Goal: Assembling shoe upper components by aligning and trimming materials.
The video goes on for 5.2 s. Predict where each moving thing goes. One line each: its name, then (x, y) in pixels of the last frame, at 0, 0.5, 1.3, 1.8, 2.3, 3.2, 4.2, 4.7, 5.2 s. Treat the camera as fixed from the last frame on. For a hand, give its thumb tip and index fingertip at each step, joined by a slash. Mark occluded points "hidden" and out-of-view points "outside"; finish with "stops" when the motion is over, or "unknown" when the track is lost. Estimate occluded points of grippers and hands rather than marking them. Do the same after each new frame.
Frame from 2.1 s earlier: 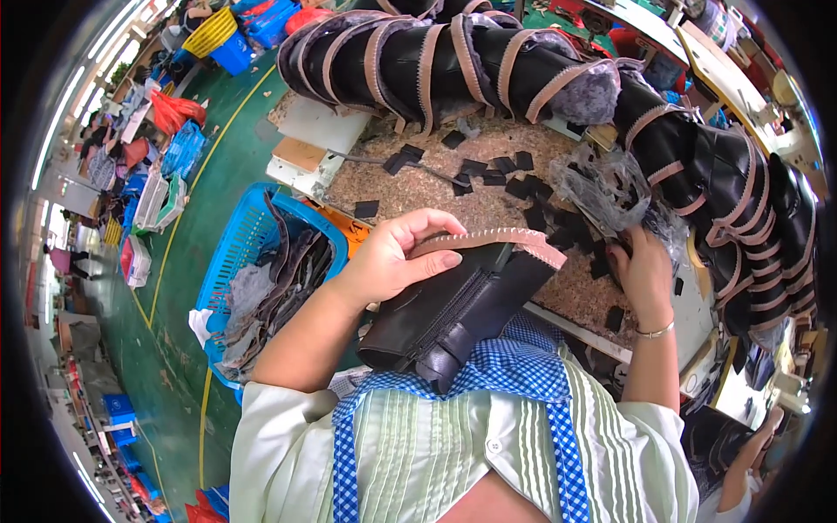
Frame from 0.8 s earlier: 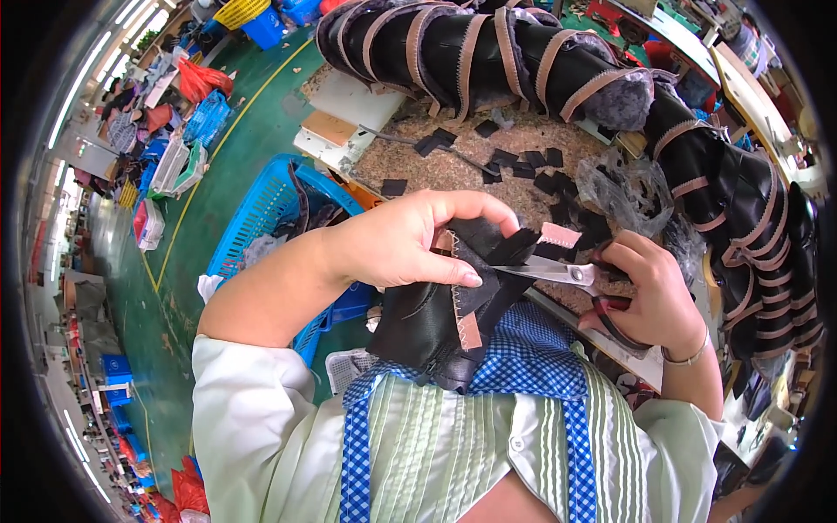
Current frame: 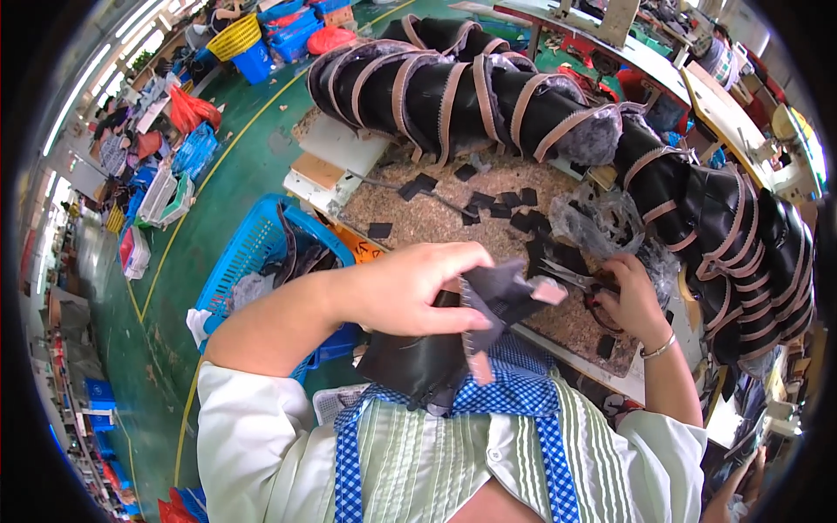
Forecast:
black leather boot upper with tan trim and fur lining: (447, 335) (549, 147) (448, 20) (461, 38) stops
black leather boot upper with tan trim and fur lining: hidden hidden (275, 275) (272, 267) (272, 289) (457, 243) (432, 243) (457, 243) (495, 250)
left hand: (478, 320)/(495, 280) (370, 155)/(372, 152) (285, 296)/(260, 287) (256, 288)/(251, 291) (283, 311)/(277, 298) (377, 285)/(401, 255) (340, 227)/(336, 211) (363, 198)/(344, 180) (453, 273)/(453, 265)
right hand: (593, 297)/(602, 267) (600, 168)/(590, 141) (456, 22)/(475, 20) (613, 214)/(615, 210) (579, 201)/(573, 197) (615, 189)/(613, 179) (430, 231)/(426, 230) (421, 235)/(428, 233) (441, 229)/(443, 232)

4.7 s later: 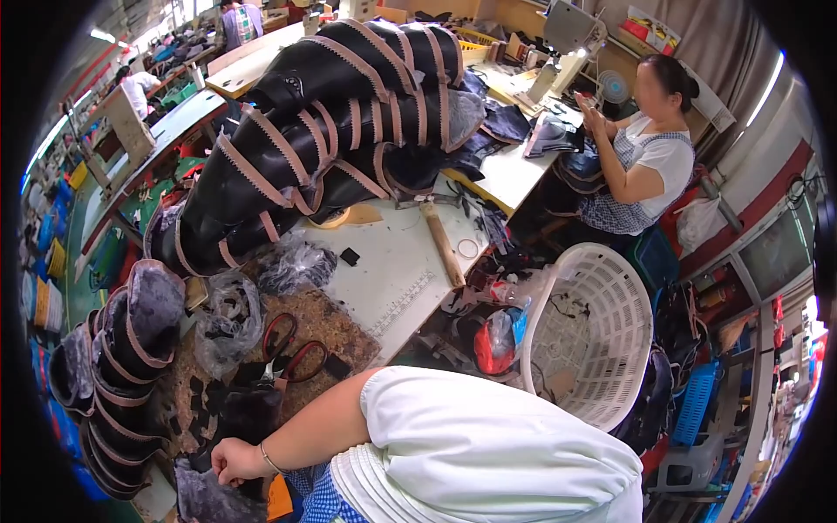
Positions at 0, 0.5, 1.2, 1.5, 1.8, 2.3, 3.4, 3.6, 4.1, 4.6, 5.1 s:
black leather boot upper with tan trim and fur lining: (235, 451) (236, 436) (243, 433) (246, 440) (234, 455) (239, 471) (232, 460) (235, 454) (234, 442) (226, 475) (243, 461)
left hand: (190, 511)/(177, 516) (236, 495)/(231, 491) (220, 498)/(232, 508) (224, 507)/(220, 500) (220, 500)/(219, 500) (247, 473)/(242, 468) (255, 464)/(250, 455) (255, 459)/(251, 455) (257, 450)/(255, 448) (246, 459)/(244, 444) (258, 454)/(253, 439)
right hand: (223, 480)/(223, 474) (217, 466)/(222, 463) (224, 482)/(221, 475) (231, 496)/(235, 492) (236, 478)/(236, 474) (234, 473)/(233, 466) (239, 459)/(232, 456) (248, 459)/(238, 449) (267, 380)/(251, 358) (260, 449)/(230, 443) (252, 428)/(232, 422)

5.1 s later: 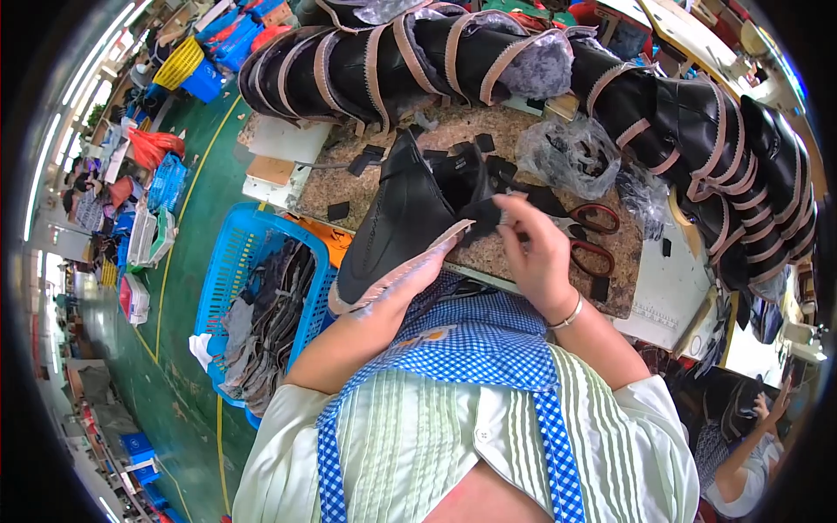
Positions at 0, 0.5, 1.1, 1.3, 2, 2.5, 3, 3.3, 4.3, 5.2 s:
black leather boot upper with tan trim and fur lining: (412, 220) (417, 219) (425, 217) (425, 216) (425, 219) (441, 261) (401, 306) (418, 293) (423, 308) (437, 270)
left hand: (434, 233)/(444, 221) (458, 234)/(462, 223) (466, 243)/(470, 226) (467, 243)/(470, 229) (461, 245)/(462, 233) (469, 279)/(465, 246) (413, 348)/(433, 306) (434, 276)/(440, 154) (436, 224)/(439, 226) (471, 156)/(465, 167)
right hand: (506, 231)/(506, 208) (487, 228)/(476, 227) (479, 228)/(473, 227) (476, 231)/(471, 226) (486, 247)/(490, 232) (513, 204)/(518, 199) (488, 261)/(477, 242) (486, 279)/(489, 231) (507, 268)/(507, 223) (494, 203)/(495, 184)

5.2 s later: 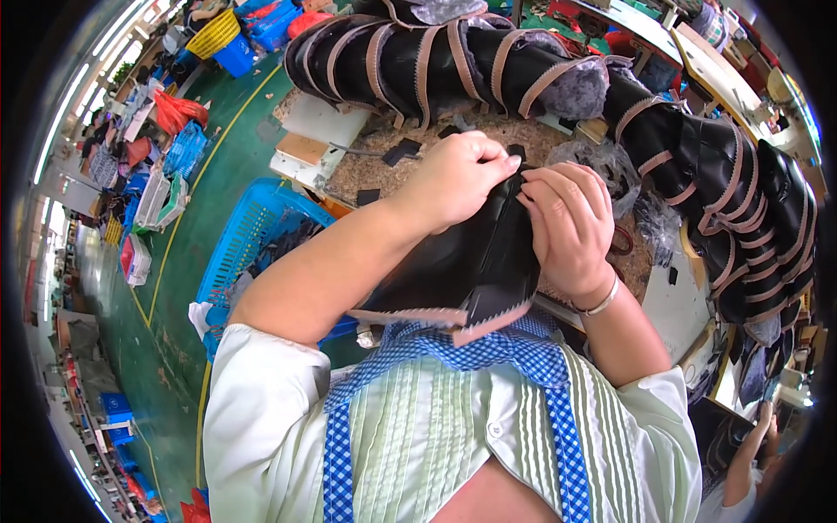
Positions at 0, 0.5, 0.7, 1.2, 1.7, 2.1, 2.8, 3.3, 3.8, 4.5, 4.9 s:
black leather boot upper with tan trim and fur lining: (464, 261) (462, 190) (437, 183) (411, 192) (404, 202) (403, 209) (448, 188) (437, 199) stops
left hand: (509, 160)/(501, 170) (506, 133)/(505, 110) (431, 252)/(433, 251) (427, 238)/(428, 229) (433, 236)/(433, 218) (429, 247)/(430, 224) (482, 224)/(478, 192) (469, 246)/(466, 212) (450, 266)/(453, 261) stops
right hand: (527, 205)/(532, 187) (504, 192)/(509, 184) (491, 195)/(496, 189) (463, 211)/(460, 202) (450, 222)/(460, 219) (456, 232)/(462, 224) (495, 210)/(497, 207) (475, 234)/(477, 233) (467, 243)/(467, 238) (459, 252)/(461, 247) (460, 259)/(462, 254)

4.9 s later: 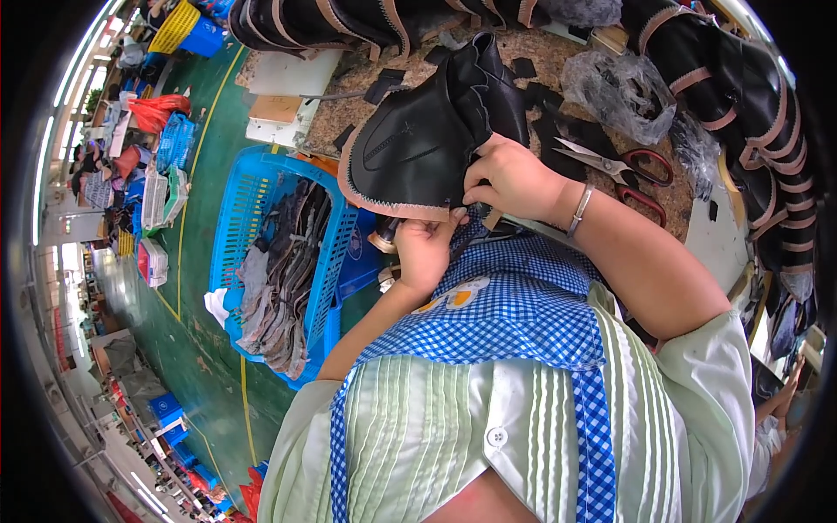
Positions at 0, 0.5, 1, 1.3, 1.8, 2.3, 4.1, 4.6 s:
black leather boot upper with tan trim and fur lining: (429, 137) (431, 136) (435, 121) (458, 146) (473, 167) (447, 267) (443, 297) (458, 148)
left hand: (458, 211)/(459, 206) (457, 207)/(459, 200) (468, 189)/(471, 180) (485, 216)/(497, 209) (422, 346)/(454, 302) (463, 167)/(458, 133) (473, 129)/(455, 126) (207, 16)/outside
right hand: (473, 201)/(475, 196) (474, 198)/(476, 192) (496, 150)/(499, 139) (543, 58)/(549, 50) (539, 140)/(534, 91) (579, 197)/(571, 98) (564, 147)/(579, 51) (572, 126)/(541, 96)

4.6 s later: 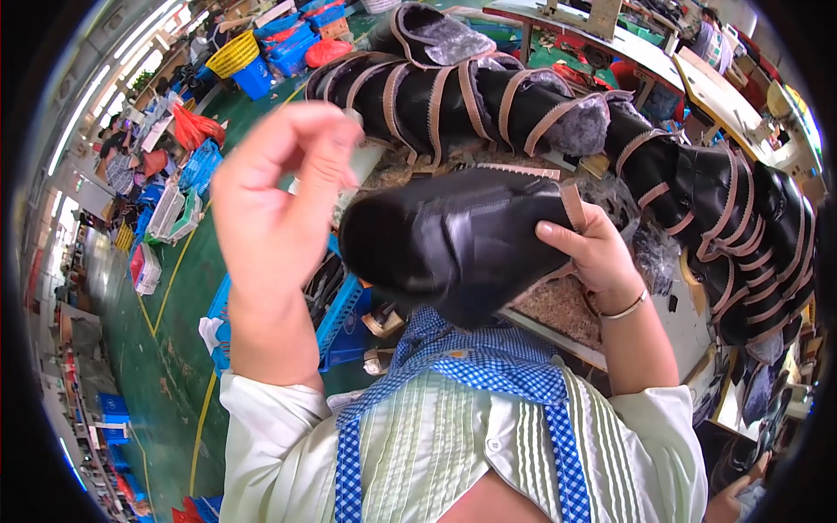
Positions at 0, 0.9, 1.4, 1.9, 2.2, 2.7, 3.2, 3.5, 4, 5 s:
red-handled scissors: hidden (604, 272) (578, 278) (578, 283) (599, 278) (598, 273) stops
black leather boot upper with tan trim and fur lining: (464, 242) (447, 308) (449, 310) (451, 307) (454, 314) (531, 196) (452, 33) (452, 32) (453, 61) (453, 61)
black leather boot upper with tan trim and fur lining: hidden hidden hidden hidden hidden hidden (281, 295) (276, 302) (278, 308) (240, 183)
left hand: (376, 135)/(380, 125) (444, 258)/(455, 233) (455, 276)/(485, 237) (470, 275)/(489, 198) (475, 270)/(492, 225) (413, 182)/(419, 171) (265, 312)/(269, 314) (278, 314)/(264, 307) (281, 320)/(278, 317) (279, 260)/(274, 245)
right hand: (537, 233)/(520, 213) (614, 292)/(626, 267) (578, 314)/(607, 263) (566, 318)/(596, 294) (615, 288)/(623, 271) (573, 185)/(557, 142) (429, 19)/(441, 21) (425, 22)/(447, 10) (546, 102)/(546, 94) (617, 216)/(616, 205)

